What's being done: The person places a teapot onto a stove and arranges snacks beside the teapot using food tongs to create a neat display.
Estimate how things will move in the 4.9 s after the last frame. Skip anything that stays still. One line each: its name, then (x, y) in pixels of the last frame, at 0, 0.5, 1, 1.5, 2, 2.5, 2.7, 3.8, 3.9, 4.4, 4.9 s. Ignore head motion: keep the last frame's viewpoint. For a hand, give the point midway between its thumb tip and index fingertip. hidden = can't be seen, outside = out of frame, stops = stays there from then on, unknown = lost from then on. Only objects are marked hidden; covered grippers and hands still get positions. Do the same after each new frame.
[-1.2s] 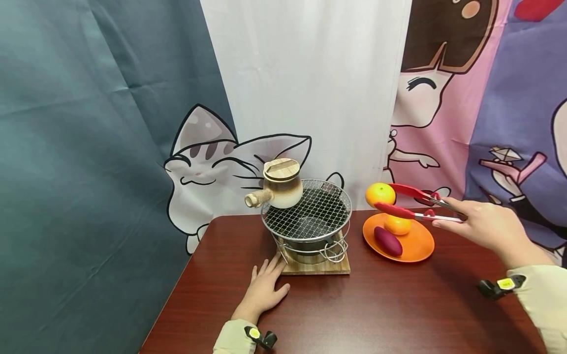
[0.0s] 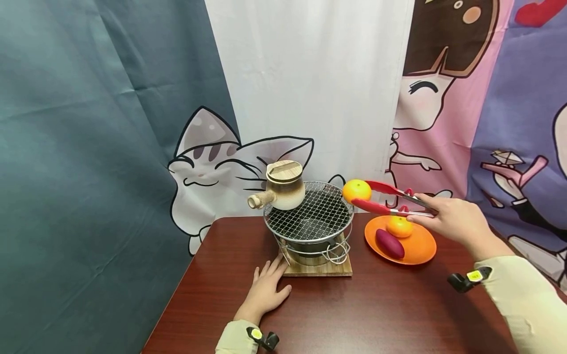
red-tipped metal tongs: (404, 202) (387, 200) (370, 200) (363, 200) (357, 200) (362, 201) (371, 200) (423, 216) (425, 218) (431, 230) (431, 237)
orange mandarin: (357, 192) (342, 191) (329, 194) (322, 194) stops
right hand: (414, 207) (397, 204) (380, 204) (371, 203) (366, 203) (371, 204) (380, 204) (434, 221) (435, 223) (441, 235) (443, 242)

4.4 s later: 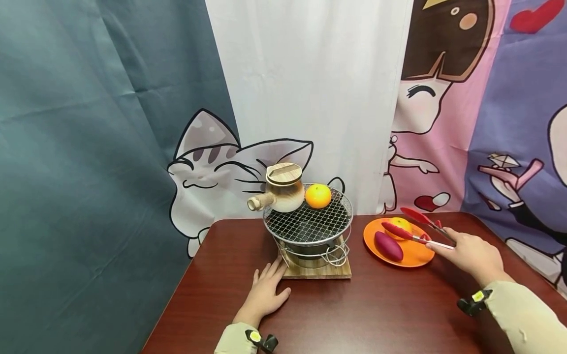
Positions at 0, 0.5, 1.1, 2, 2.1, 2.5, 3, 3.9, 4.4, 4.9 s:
red-tipped metal tongs: (430, 232) (430, 239) (429, 240) (433, 226) (432, 225) (429, 219) (422, 214) (403, 211) (393, 212) (383, 216)
orange mandarin: (399, 227) (399, 227) (397, 227) (399, 213) (398, 211) (394, 205) (386, 200) (362, 195) (351, 199) (340, 204)
right hand: (439, 237) (442, 244) (441, 247) (441, 233) (441, 231) (439, 225) (432, 220) (412, 215) (403, 217) (393, 221)

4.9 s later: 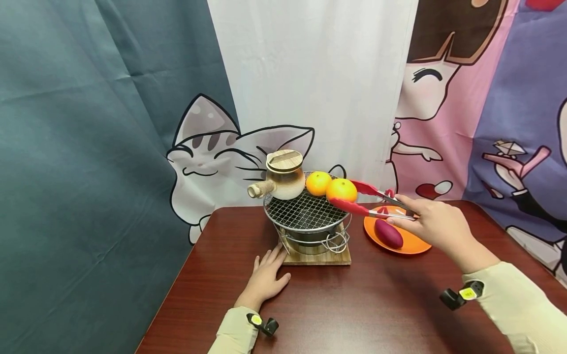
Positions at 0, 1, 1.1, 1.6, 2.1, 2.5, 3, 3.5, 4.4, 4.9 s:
red-tipped metal tongs: (384, 205) (378, 209) (378, 209) (383, 209) (400, 212) (416, 217) (425, 225) (428, 237) (424, 247) (426, 246)
right hand: (394, 210) (388, 212) (388, 212) (392, 214) (409, 217) (426, 222) (435, 230) (437, 243) (436, 255) (437, 253)

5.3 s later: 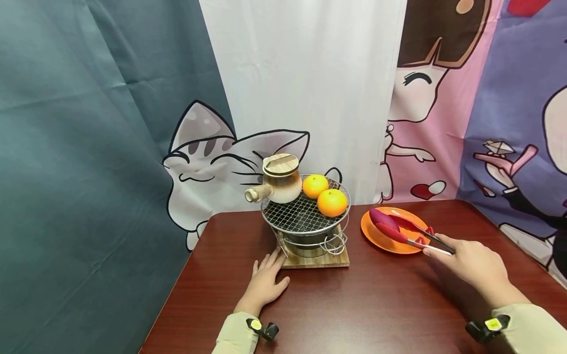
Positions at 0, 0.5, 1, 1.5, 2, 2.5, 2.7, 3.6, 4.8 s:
red-tipped metal tongs: (423, 238) (422, 231) (423, 221) (424, 213) (420, 209) (410, 209) (407, 209) (383, 212) (348, 215)
purple sweet potato: (384, 222) (382, 213) (379, 201) (377, 192) (371, 187) (359, 186) (354, 189) (330, 196) (304, 213)
right hand: (433, 243) (432, 234) (433, 225) (433, 218) (429, 213) (421, 215) (417, 216) (393, 217) (356, 220)

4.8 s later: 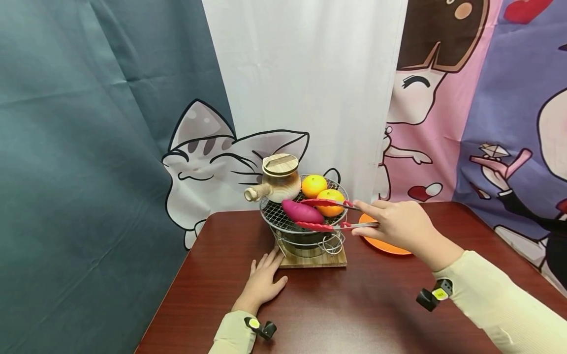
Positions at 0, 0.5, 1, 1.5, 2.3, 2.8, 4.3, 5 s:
red-tipped metal tongs: (347, 215) (348, 216) (344, 214) (346, 216) (380, 198) (402, 195) (454, 216) (463, 230)
right hand: (354, 220) (354, 220) (350, 218) (354, 218) (389, 204) (412, 200) (464, 227) (473, 243)

